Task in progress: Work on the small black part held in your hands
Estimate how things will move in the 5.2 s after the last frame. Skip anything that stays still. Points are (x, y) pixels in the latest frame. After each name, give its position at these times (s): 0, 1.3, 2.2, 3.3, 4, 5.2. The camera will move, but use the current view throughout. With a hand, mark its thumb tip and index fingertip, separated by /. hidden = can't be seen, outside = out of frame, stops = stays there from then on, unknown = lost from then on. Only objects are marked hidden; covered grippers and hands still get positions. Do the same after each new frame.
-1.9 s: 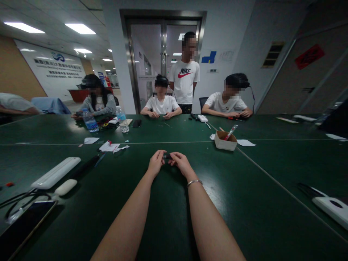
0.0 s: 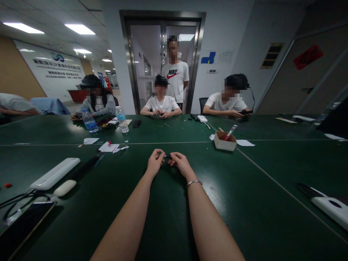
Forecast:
left hand: (165, 153)/(164, 154) (160, 152)/(162, 152) (164, 154)/(165, 157) (162, 152)/(162, 164) (164, 155)/(166, 157) (163, 153)/(165, 153)

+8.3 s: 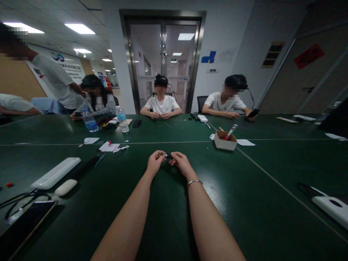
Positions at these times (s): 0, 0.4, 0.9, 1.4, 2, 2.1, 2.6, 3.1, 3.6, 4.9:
left hand: (165, 155)/(165, 154) (165, 153)/(165, 153) (165, 152)/(164, 158) (164, 153)/(165, 155) (165, 153)/(164, 158) (162, 152)/(162, 157) (164, 152)/(163, 158) (164, 152)/(163, 159) (164, 152)/(163, 161) (160, 152)/(161, 161)

